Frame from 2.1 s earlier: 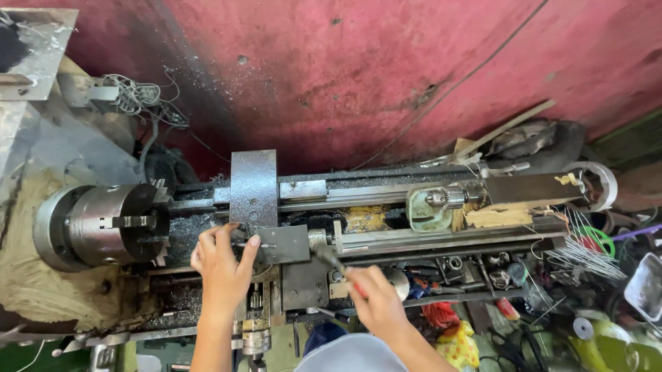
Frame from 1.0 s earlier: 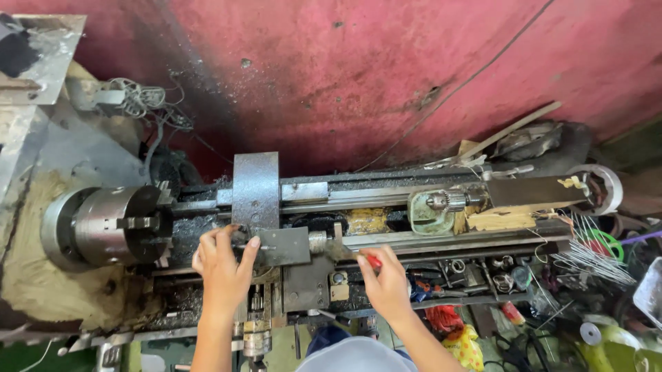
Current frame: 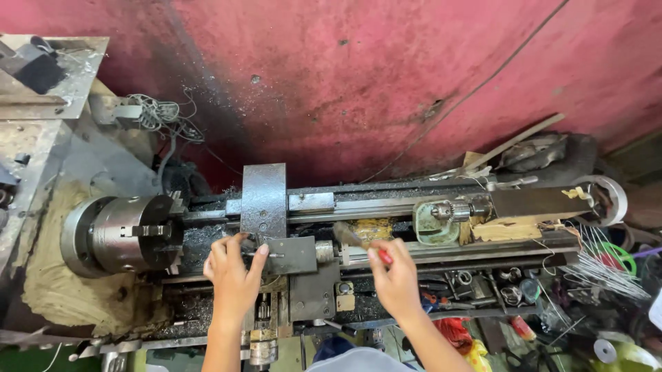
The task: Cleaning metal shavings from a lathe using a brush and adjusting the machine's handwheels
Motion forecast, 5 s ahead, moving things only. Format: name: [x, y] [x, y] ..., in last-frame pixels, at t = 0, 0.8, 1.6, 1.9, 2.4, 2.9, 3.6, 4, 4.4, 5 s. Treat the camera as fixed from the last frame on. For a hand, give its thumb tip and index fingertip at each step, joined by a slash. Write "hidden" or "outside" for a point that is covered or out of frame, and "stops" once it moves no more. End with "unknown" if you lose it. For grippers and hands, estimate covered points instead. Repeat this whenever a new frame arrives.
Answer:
red-handled paint brush: [365, 245] [393, 259] [442, 252] stops
left hand: [262, 248]/[249, 236] [263, 248]/[248, 236] [262, 247]/[247, 234] [263, 248]/[247, 236] [258, 254]/[234, 238] [245, 325]/[228, 324] [185, 292]/[170, 290] [133, 215]/[112, 228] [129, 218]/[121, 236] [128, 222]/[124, 236]
right hand: [370, 252]/[368, 248] [400, 267]/[401, 260] [445, 270]/[452, 265] [388, 275]/[396, 257] [362, 267]/[360, 261] [355, 255]/[356, 254] [364, 252]/[364, 244] [364, 261]/[366, 253] [365, 260]/[366, 253] [362, 252]/[367, 252]

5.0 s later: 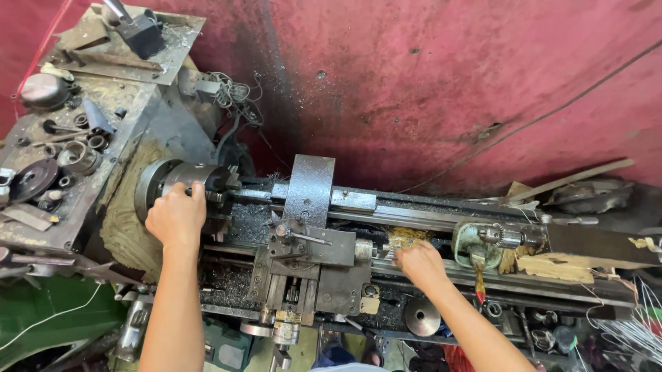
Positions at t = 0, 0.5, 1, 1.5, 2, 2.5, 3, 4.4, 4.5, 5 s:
steel lathe chuck: [202, 189] [202, 189] [198, 194] [196, 196] [195, 196] [195, 198] [189, 201] [197, 195] [197, 196] [199, 190]
left hand: [197, 185]/[189, 197] [196, 184]/[190, 197] [169, 231]/[179, 237] [206, 233]/[225, 232] [205, 231]/[221, 234] [203, 237]/[224, 231] [237, 227]/[237, 217] [211, 237]/[226, 239] [222, 235]/[240, 238] [191, 201]/[204, 220]
right hand: [397, 259]/[401, 260] [405, 248]/[406, 242] [400, 262]/[405, 257] [400, 262]/[404, 254] [402, 259]/[404, 252] [402, 256]/[402, 245] [403, 263]/[405, 248] [404, 266]/[408, 270] [406, 266]/[408, 271] [404, 254]/[404, 250]

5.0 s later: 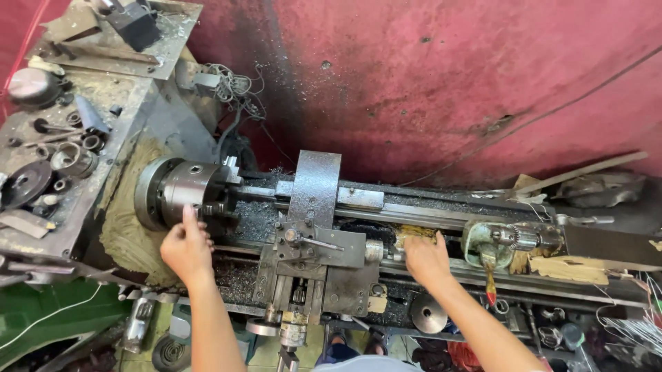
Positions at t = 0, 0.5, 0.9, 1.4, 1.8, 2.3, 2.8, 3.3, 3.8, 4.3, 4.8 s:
left hand: [190, 207]/[204, 226] [189, 205]/[200, 223] [186, 213]/[197, 231] [216, 237]/[238, 246] [185, 231]/[200, 243] [196, 208]/[199, 226] [191, 234]/[204, 251] [221, 244]/[230, 251] [182, 219]/[186, 238] [198, 209]/[193, 225] [195, 210]/[192, 226]
right hand: [411, 256]/[411, 251] [416, 250]/[418, 245] [414, 272]/[421, 273] [410, 270]/[416, 270] [409, 257]/[415, 248] [413, 249]/[415, 247] [410, 272]/[415, 267] [412, 254]/[409, 243] [420, 249]/[422, 253] [414, 276]/[416, 276] [412, 248]/[415, 242]

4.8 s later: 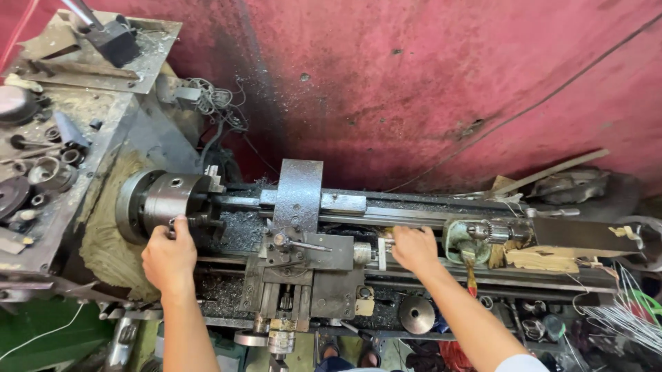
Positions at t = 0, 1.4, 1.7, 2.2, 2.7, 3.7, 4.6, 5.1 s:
right hand: [396, 247]/[399, 241] [402, 251]/[405, 245] [405, 272]/[407, 270] [401, 265]/[401, 259] [404, 253]/[403, 248] [407, 263]/[408, 262] [400, 247]/[399, 243] [407, 265]/[411, 267]

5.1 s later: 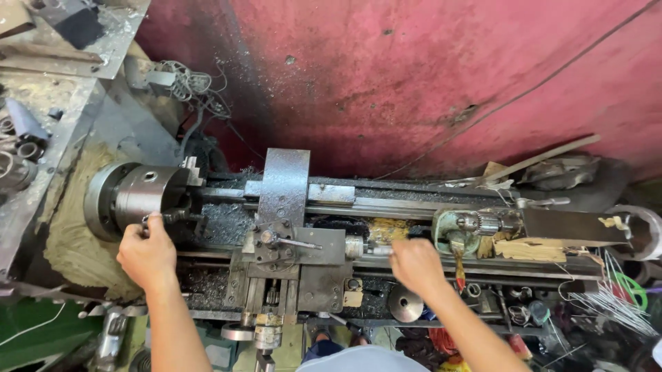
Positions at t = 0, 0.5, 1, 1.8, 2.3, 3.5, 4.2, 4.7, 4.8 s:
right hand: [395, 258]/[398, 261] [392, 262]/[394, 261] [392, 243]/[394, 236] [391, 266]/[396, 268] [392, 236]/[392, 230] [386, 250]/[388, 250] [396, 242]/[393, 242] [393, 237]/[392, 237] [392, 237]/[393, 238]

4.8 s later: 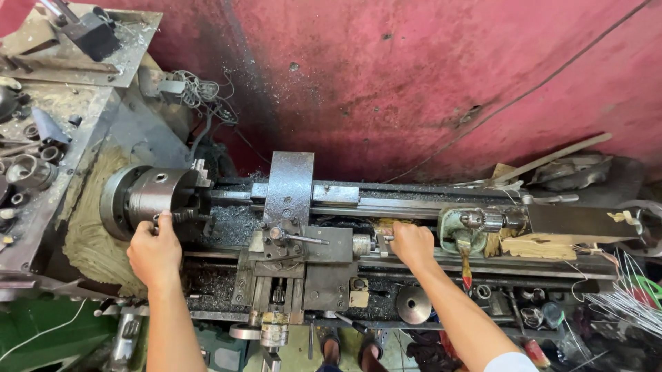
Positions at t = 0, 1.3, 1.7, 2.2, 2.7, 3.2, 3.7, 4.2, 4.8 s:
red-handled paint brush: [465, 267] [469, 268] [476, 260] [474, 280] [476, 276] [379, 212] [224, 219] [211, 230] [216, 216]
left hand: [166, 213]/[162, 229] [164, 211]/[161, 231] [163, 213]/[160, 231] [161, 212]/[159, 232] [163, 213]/[160, 229] [245, 290]/[239, 297] [278, 320]/[261, 315] [278, 323]/[253, 317] [278, 321]/[254, 314]
right hand: [398, 237]/[399, 238] [467, 279]/[477, 279] [477, 267]/[479, 261] [478, 288]/[479, 280] [488, 279]/[485, 282] [386, 216]/[387, 214] [220, 237]/[233, 226] [211, 236]/[221, 230] [226, 230]/[230, 224]

